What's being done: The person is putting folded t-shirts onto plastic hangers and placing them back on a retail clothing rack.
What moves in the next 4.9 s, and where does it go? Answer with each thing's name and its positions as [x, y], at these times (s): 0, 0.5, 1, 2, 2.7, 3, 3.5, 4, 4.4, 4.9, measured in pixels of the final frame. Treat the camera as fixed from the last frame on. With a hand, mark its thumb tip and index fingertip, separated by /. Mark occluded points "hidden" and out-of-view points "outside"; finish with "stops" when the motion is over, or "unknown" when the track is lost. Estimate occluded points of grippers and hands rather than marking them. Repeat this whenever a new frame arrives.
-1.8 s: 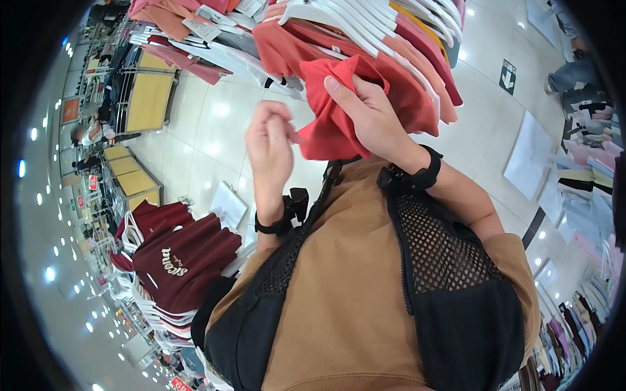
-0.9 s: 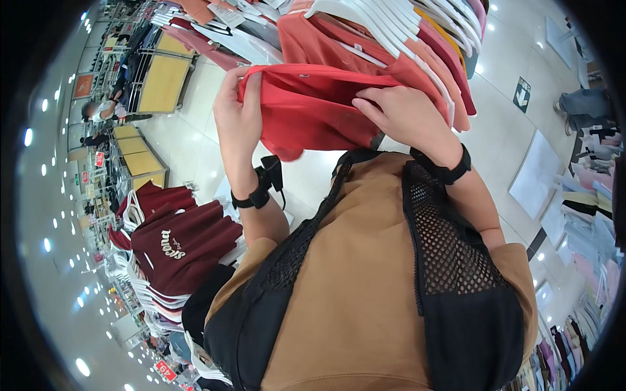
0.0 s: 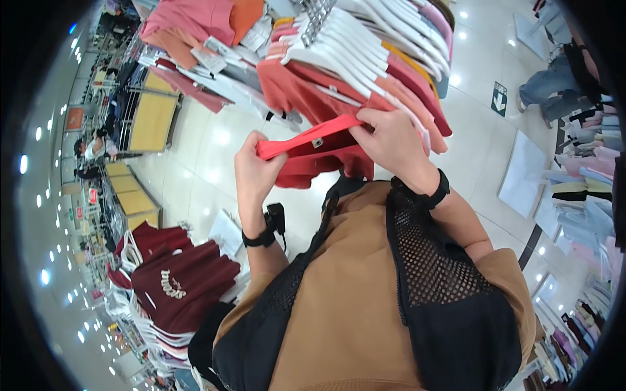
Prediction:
red t-shirt: [318, 152] [308, 155] [296, 162] [301, 158] [295, 141] [299, 143] [316, 145] [333, 139] [324, 167] [279, 167]
white plastic hanger: hidden hidden outside [443, 4] [457, 147] [373, 147] [334, 144] [361, 143] [348, 146] [235, 137]
left hand: [286, 142]/[269, 145] [263, 151]/[264, 139] [262, 137]/[263, 129] [265, 142]/[263, 153] [260, 120]/[265, 129] [267, 126]/[272, 130] [306, 130]/[304, 121] [330, 150]/[336, 119] [323, 152]/[310, 141] [204, 145]/[214, 143]
right hand: [355, 121]/[361, 123] [359, 146]/[369, 147] [373, 1]/outside [476, 32]/[473, 0] [480, 163]/[484, 126] [389, 160]/[371, 133] [348, 155]/[331, 132] [350, 149]/[360, 129] [356, 150]/[350, 138] [357, 154]/[355, 133]

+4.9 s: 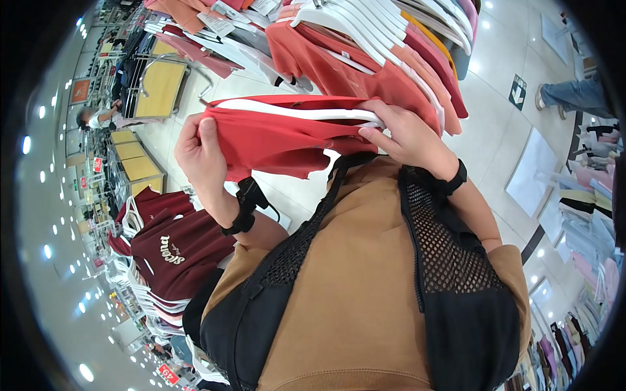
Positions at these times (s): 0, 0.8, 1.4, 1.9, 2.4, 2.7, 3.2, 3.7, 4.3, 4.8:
red t-shirt: [279, 137] [289, 133] [340, 127] [337, 136] [348, 139] [338, 136] [332, 134] [350, 125] [363, 118] [332, 123]
white plastic hanger: [235, 106] [245, 112] [354, 118] [358, 130] [373, 118] [339, 104] [337, 108] [390, 92] [408, 74] [364, 85]
left hand: [203, 113]/[214, 112] [218, 118]/[228, 117] [331, 124]/[330, 114] [305, 109]/[308, 115] [328, 127]/[319, 119] [307, 116]/[295, 115] [307, 114]/[293, 108] [273, 108]/[270, 103] [349, 114]/[338, 99] [274, 123]/[269, 121]
right hand: [363, 128]/[362, 106] [365, 143]/[361, 133] [335, 143]/[339, 139] [341, 126]/[359, 110] [358, 108]/[368, 106] [354, 118]/[366, 110] [361, 123]/[364, 110] [403, 121]/[406, 106] [425, 104]/[424, 77] [376, 99]/[377, 86]

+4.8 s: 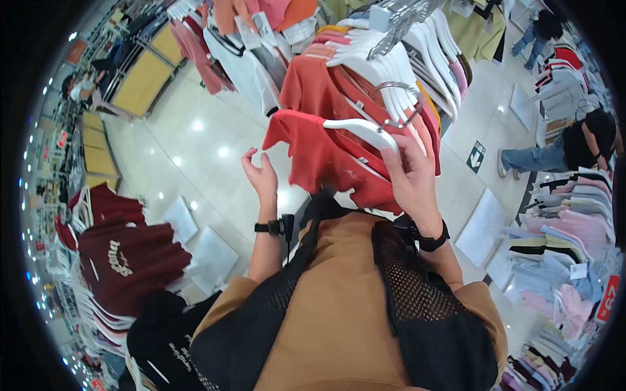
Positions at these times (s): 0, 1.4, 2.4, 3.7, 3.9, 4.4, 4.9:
red t-shirt: [337, 161] [335, 116] [345, 101] [355, 111] stops
white plastic hanger: [374, 135] [369, 103] [367, 70] [362, 66] stops
pink t-shirt: [274, 10] [274, 10] [274, 10] [274, 10] [274, 10] outside outside
left hand: [261, 152]/[255, 149] [377, 66]/[377, 49] [354, 58]/[364, 49] [232, 10]/[231, 3] outside outside outside
right hand: [384, 148]/[385, 137] [377, 118]/[384, 104] [372, 81]/[383, 79] [245, 20]/outside [254, 10]/outside outside outside

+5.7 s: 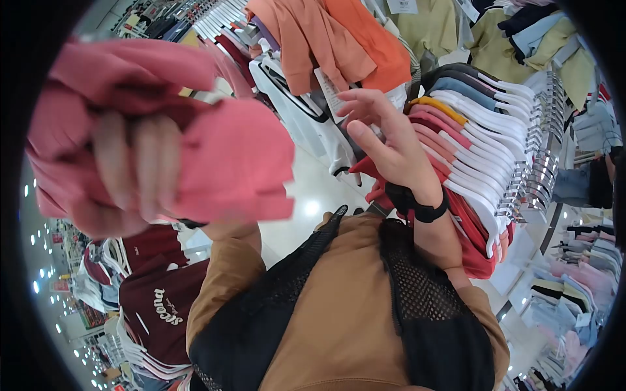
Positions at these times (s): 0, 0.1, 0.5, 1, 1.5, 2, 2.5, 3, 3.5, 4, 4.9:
pink t-shirt: [166, 137] [189, 153] [351, 227] [383, 242] [404, 283] [438, 266] [425, 257] [398, 256] [386, 249] [388, 250] [389, 228]
white plastic hanger: hidden hidden hidden hidden hidden hidden hidden [539, 200] [529, 169] [553, 199] [522, 299]
left hand: [64, 193]/[61, 128] [128, 235]/[121, 169] [310, 273]/[322, 221] [383, 277]/[386, 254] [413, 280]/[415, 252] [449, 279]/[455, 273] [394, 245]/[403, 228] [402, 253]/[397, 237] [392, 246]/[389, 236] [397, 243]/[391, 232] [400, 211]/[398, 214]
right hand: [350, 123]/[343, 93] [344, 141]/[336, 101] [382, 216]/[367, 174] [410, 286]/[401, 265] [431, 336]/[433, 330] [456, 308]/[482, 268] [494, 275]/[491, 267] [531, 236]/[535, 223] [526, 186]/[533, 175] [547, 213]/[558, 198] [518, 313]/[524, 304]

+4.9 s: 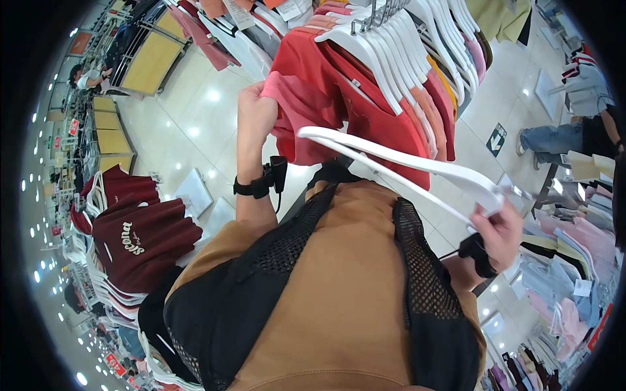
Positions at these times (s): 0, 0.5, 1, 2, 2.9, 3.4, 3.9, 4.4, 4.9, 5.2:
pink t-shirt: [301, 117] [284, 122] [299, 125] [328, 127] [275, 137] [315, 131] [340, 143] [350, 150] [348, 146] [345, 145]
white plastic hanger: [474, 188] [391, 153] [329, 136] [368, 133] [233, 84] [331, 105] [365, 131] [377, 124] [351, 115] [363, 116]
left hand: [273, 71]/[283, 83] [247, 78]/[257, 91] [280, 96]/[277, 83] [326, 121]/[320, 94] [191, 84]/[198, 99] [299, 97]/[291, 99] [330, 120]/[322, 118] [325, 125]/[320, 113] [306, 106]/[299, 99] [321, 113]/[320, 104]
right hand: [479, 222]/[486, 207] [410, 187]/[408, 159] [352, 160]/[342, 136] [363, 154]/[354, 139] [381, 158]/[387, 140] [347, 150]/[347, 142] [352, 136]/[361, 119] [377, 132]/[387, 116] [382, 144]/[392, 140] [384, 141]/[396, 144]

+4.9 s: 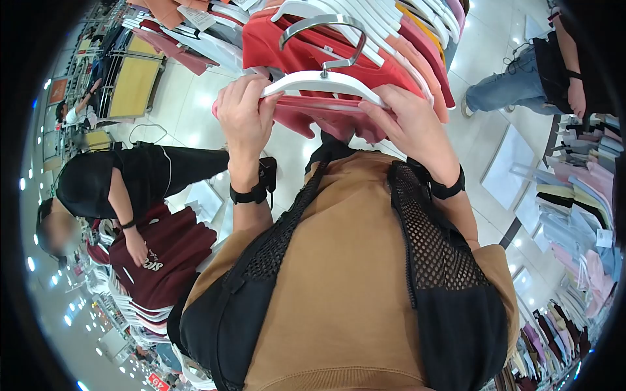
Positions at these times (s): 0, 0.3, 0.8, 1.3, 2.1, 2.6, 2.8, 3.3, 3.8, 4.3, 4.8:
pink t-shirt: [328, 115] [325, 115] [325, 109] [297, 113] [300, 90] [290, 73] [289, 66] [304, 45] [312, 55] [317, 49] [314, 32]
white plastic hanger: [324, 82] [337, 82] [330, 93] [348, 111] [299, 79] [295, 63] [295, 55] [314, 30] [328, 49] [331, 42] [320, 21]
left hand: [277, 85]/[268, 80] [295, 89]/[292, 80] [299, 96]/[295, 86] [218, 84]/[246, 89] [281, 69]/[259, 61] [275, 55]/[253, 48] [276, 49]/[254, 43] [296, 34]/[274, 26] [302, 25]/outside [310, 24]/outside [302, 7]/outside
right hand: [364, 106]/[374, 99] [364, 102]/[379, 102] [353, 104]/[351, 90] [365, 119]/[364, 103] [338, 42]/[351, 18] [324, 23]/[334, 7] [327, 19]/[335, 5] [337, 58]/[352, 40] [352, 73]/[360, 59] [360, 69]/[368, 57] [355, 49]/[364, 36]

